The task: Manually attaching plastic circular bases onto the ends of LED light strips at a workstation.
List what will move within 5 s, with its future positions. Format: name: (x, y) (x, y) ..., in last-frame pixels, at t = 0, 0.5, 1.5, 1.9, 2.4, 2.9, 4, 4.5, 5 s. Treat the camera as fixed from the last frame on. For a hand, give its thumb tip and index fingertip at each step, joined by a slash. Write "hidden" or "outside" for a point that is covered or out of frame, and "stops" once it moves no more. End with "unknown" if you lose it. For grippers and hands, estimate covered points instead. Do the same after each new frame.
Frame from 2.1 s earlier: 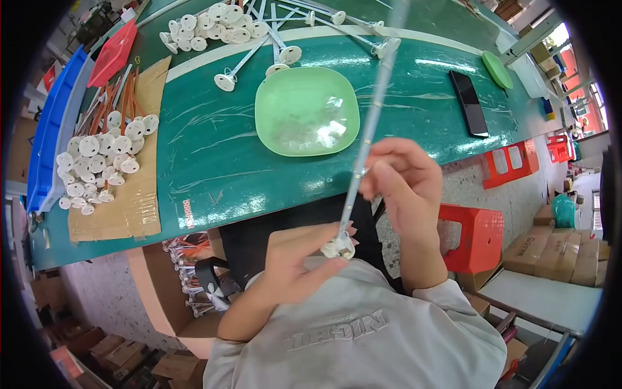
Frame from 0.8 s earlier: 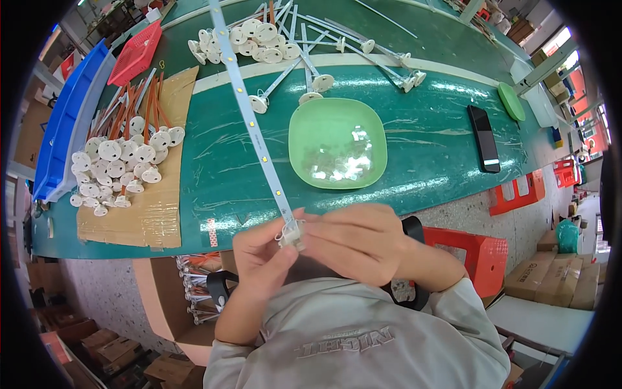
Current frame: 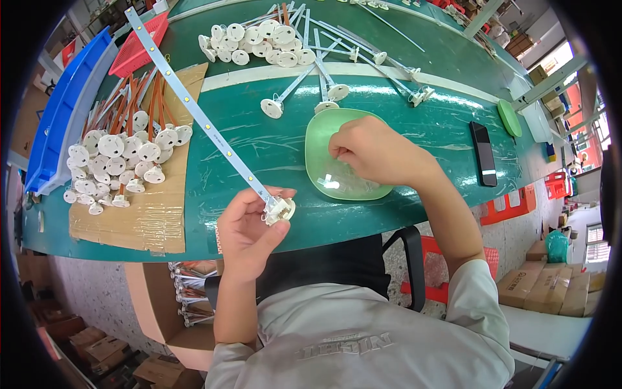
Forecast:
LED strip with round white base: (204, 122) (209, 115) (278, 96) (299, 91) (307, 97) (275, 292) (285, 303) (230, 269) (97, 117)
small clear plastic tab: hidden (338, 142) (345, 169) (344, 167) (344, 183) (340, 296) (345, 309) hidden hidden
left hand: (285, 222)/(275, 187) (293, 223)/(279, 189) (333, 231)/(329, 189) (336, 215)/(335, 174) (338, 225)/(339, 185) (323, 332)/(283, 257) (337, 345)/(321, 294) (343, 312)/(329, 262) (91, 145)/(78, 143)
right hand: (348, 154)/(343, 151) (349, 145)/(347, 141) (355, 172)/(357, 168) (358, 171)/(358, 163) (355, 190)/(353, 184) (348, 288)/(359, 292) (350, 303)/(357, 307) (345, 299)/(350, 288) (389, 242)/(395, 243)

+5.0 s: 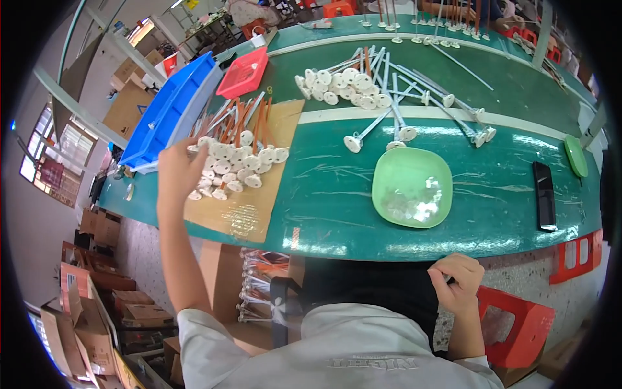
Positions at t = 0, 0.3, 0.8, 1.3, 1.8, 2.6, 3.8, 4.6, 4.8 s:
LED strip with round white base: (398, 111) (398, 111) (398, 111) (426, 120) (507, 181) (383, 204) (307, 152) (317, 147) (317, 146)
left hand: (205, 145)/(193, 141) (209, 133)/(196, 129) (313, 204)/(312, 198) (314, 202)/(315, 198) (369, 266)/(371, 233) (387, 292)/(400, 264) (342, 233)/(356, 208) (361, 242)/(366, 211) (361, 242)/(366, 213)
right hand: (432, 269)/(437, 271) (449, 239)/(454, 240) (427, 141)/(431, 139) (440, 136)/(439, 124) (468, 263)/(480, 256) (392, 286)/(399, 281) (427, 186)/(421, 179) (405, 196)/(402, 190) (409, 195)/(406, 188)

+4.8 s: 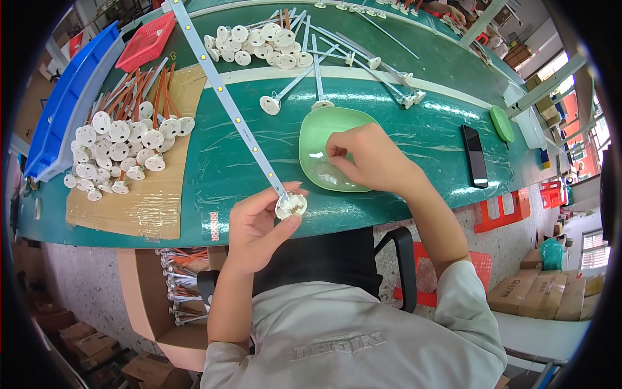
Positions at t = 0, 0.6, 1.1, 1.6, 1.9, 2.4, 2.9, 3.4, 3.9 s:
LED strip with round white base: (231, 109) (228, 104) (229, 104) (188, 215) (263, 284) (263, 287) (257, 280) (276, 288) (269, 294)
small clear plastic tab: hidden (335, 149) (345, 148) (386, 233) (329, 280) (329, 283) (326, 294) (331, 299) (333, 301)
left hand: (296, 220)/(296, 184) (298, 217)/(296, 182) (298, 216)/(296, 182) (298, 248)/(284, 202) (317, 308)/(305, 248) (311, 317)/(308, 261) (321, 328)/(325, 272) (310, 338)/(324, 281) (325, 342)/(328, 288)
right hand: (339, 159)/(335, 152) (347, 154)/(336, 145) (351, 151)/(347, 144) (390, 234)/(397, 229) (332, 282)/(338, 278) (326, 294)/(332, 290) (327, 296)/(332, 294) (334, 301)/(339, 302) (338, 306)/(340, 301)

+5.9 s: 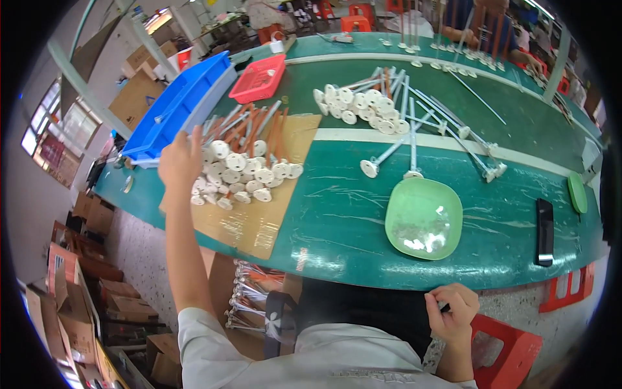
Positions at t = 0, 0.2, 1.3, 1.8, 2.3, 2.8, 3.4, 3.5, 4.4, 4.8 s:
LED strip with round white base: (404, 102) (404, 102) (404, 102) (408, 105) (400, 113) (385, 113) (391, 132) (389, 128) (370, 123) (371, 126)
left hand: (197, 131)/(185, 135) (186, 162)/(177, 157) (302, 256)/(287, 274) (311, 249)/(294, 265) (398, 167)/(408, 168) (397, 191)/(407, 178) (393, 180)/(403, 174) (394, 182)/(405, 174) (392, 180)/(392, 171) (391, 181)/(392, 171)
right hand: (430, 294)/(439, 300) (455, 276)/(465, 285) (471, 246)/(478, 254) (402, 133)/(406, 128) (416, 183)/(418, 170) (412, 195)/(412, 183) (412, 187)/(410, 177) (415, 186)/(413, 175) (409, 227)/(409, 222) (413, 215)/(417, 210)

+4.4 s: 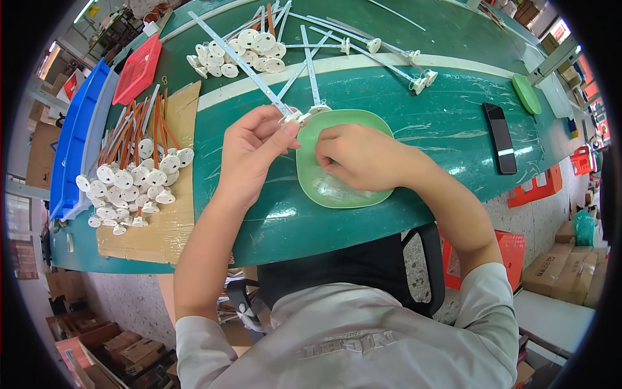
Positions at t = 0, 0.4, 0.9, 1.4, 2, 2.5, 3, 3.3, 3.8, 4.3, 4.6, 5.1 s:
LED strip with round white base: (243, 66) (244, 69) (244, 71) (246, 72) (272, 77) (248, 74) (241, 71) (238, 73) (230, 73) (207, 97) (224, 134) (226, 140)
small clear plastic tab: hidden hidden (315, 145) (315, 132) (310, 123) (308, 119) (304, 122) (303, 125) (304, 115) (307, 113) (305, 135) (301, 139)
left hand: (292, 126)/(291, 113) (291, 127)/(292, 113) (286, 123)/(287, 111) (284, 124)/(287, 110) (280, 139)/(290, 120) (283, 144)/(288, 116) (274, 144)/(283, 110) (278, 148)/(286, 112) (275, 138)/(279, 106) (274, 142)/(268, 106) (276, 149)/(265, 106) (277, 156)/(270, 110)
right hand: (336, 170)/(334, 165) (335, 158)/(339, 149) (331, 148)/(317, 141) (325, 141)/(328, 139) (322, 136)/(326, 129) (319, 119)/(317, 115) (313, 127)/(311, 123) (312, 130)/(310, 126) (317, 122)/(312, 114) (323, 114)/(320, 110) (317, 139)/(319, 132) (311, 144)/(315, 138)

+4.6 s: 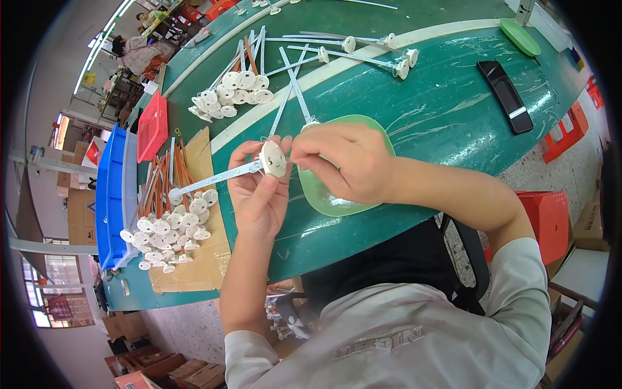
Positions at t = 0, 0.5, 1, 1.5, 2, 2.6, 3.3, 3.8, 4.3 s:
LED strip with round white base: (224, 177) (223, 183) (207, 174) (165, 176) (164, 176) (193, 168) stops
LED strip with round white base: (295, 88) (295, 88) (295, 88) (295, 88) (295, 88) (295, 88) (291, 76) (350, 63) (320, 41)
left hand: (269, 178)/(253, 142) (273, 183)/(258, 144) (286, 172)/(271, 139) (197, 197)/(186, 195) (196, 202)/(184, 209) (280, 129)/(256, 113) (295, 154)/(286, 136) (294, 152)/(298, 134) (308, 156)/(307, 140)
right hand: (301, 159)/(299, 154) (297, 165)/(296, 160) (299, 168)/(292, 162) (316, 148)/(304, 139) (320, 168)/(325, 162) (316, 166)/(318, 161) (309, 118)/(310, 101) (367, 72)/(362, 60) (336, 105)/(336, 93)

